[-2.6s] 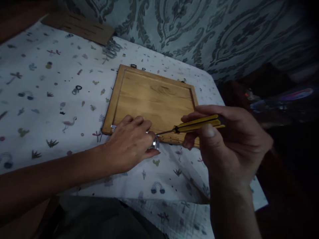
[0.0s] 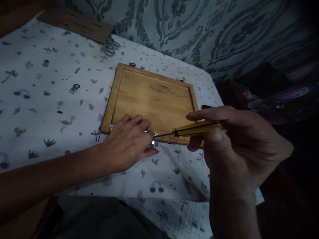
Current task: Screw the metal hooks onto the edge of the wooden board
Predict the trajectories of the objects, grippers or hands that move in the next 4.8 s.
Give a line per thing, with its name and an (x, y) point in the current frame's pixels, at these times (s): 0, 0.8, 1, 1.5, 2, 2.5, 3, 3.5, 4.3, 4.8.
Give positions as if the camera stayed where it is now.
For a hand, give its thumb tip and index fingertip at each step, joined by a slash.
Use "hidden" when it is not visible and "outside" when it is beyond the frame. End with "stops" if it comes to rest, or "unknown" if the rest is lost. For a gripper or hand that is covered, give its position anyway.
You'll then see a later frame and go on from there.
yellow and black screwdriver: (189, 130) (192, 132) (190, 132) (189, 132) (163, 115) (155, 121) (156, 122) (156, 122) (155, 122) (168, 113)
left hand: (155, 149)/(146, 140) (154, 150)/(147, 139) (155, 150)/(147, 140) (155, 150)/(147, 139) (155, 149)/(148, 137) (156, 148)/(152, 136) (156, 147)/(151, 137) (157, 147)/(152, 137) (147, 114)/(150, 117) (165, 92)/(162, 86)
right hand: (202, 126)/(205, 113) (192, 130)/(202, 113) (184, 129)/(196, 121) (177, 134)/(182, 126) (155, 116)/(158, 116) (167, 123)/(160, 121) (165, 143)/(159, 138) stops

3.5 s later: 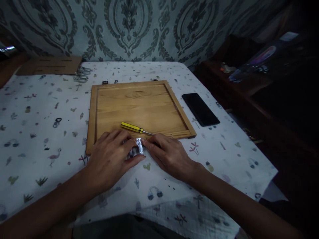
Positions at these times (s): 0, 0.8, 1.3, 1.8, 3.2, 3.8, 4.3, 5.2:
yellow and black screwdriver: (136, 129) (136, 129) (130, 123) (124, 122) (145, 130) (148, 130) hidden hidden
left hand: (142, 153)/(137, 144) (125, 125)/(131, 126) (122, 106)/(117, 102) (118, 99)/(117, 90) (159, 86)/(164, 99) (161, 93)/(168, 99) (178, 98)/(177, 103) (171, 95)/(175, 99)

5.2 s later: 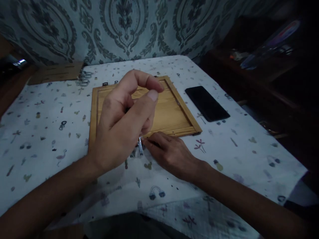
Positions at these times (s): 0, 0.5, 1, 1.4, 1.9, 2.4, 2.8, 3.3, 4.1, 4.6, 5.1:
yellow and black screwdriver: hidden hidden hidden hidden (146, 136) (148, 136) (150, 135) (150, 134) (149, 132) (151, 135) (156, 138)
left hand: (158, 91)/(161, 95) (161, 90)/(162, 95) (166, 101)/(169, 103) (160, 98)/(166, 100) (176, 87)/(163, 100) (177, 93)/(173, 102) (160, 79)/(158, 100) (201, 88)/(194, 113) (147, 80)/(156, 94) (152, 86)/(162, 98) (169, 98)/(175, 101)

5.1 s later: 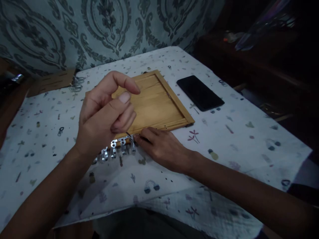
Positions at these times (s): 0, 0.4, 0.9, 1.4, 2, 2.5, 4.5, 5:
yellow and black screwdriver: (127, 133) (119, 127) (127, 131) (122, 133) (76, 137) (83, 141) hidden (105, 137)
left hand: (136, 94)/(138, 96) (120, 68)/(122, 96) (132, 74)/(135, 95) (121, 80)/(125, 97) (135, 156)/(124, 139) (136, 150)/(126, 143) unknown

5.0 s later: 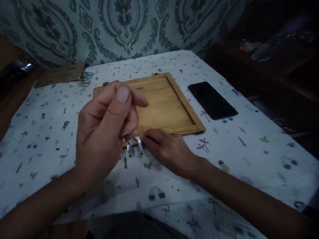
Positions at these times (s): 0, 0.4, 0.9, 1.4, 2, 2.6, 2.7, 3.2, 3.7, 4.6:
yellow and black screwdriver: (125, 140) (129, 138) (134, 133) (139, 128) (142, 132) (145, 135) (145, 135) (149, 135) (150, 136) (157, 141)
left hand: (130, 82)/(147, 107) (133, 85)/(151, 107) (160, 91)/(163, 97) (154, 82)/(161, 97) (167, 96)/(184, 105) (140, 89)/(154, 88) (140, 89)/(153, 89) (148, 91)/(158, 92) (156, 98)/(169, 93) (190, 99)/(185, 103)

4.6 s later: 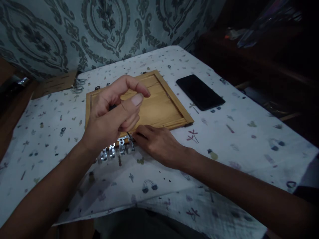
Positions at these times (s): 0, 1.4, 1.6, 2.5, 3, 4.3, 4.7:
yellow and black screwdriver: (129, 134) (120, 131) (119, 131) (127, 133) (133, 135) hidden (127, 133)
left hand: (151, 95)/(149, 98) (114, 91)/(122, 104) (115, 93)/(126, 105) (107, 114)/(113, 109) (116, 119)/(114, 110) unknown

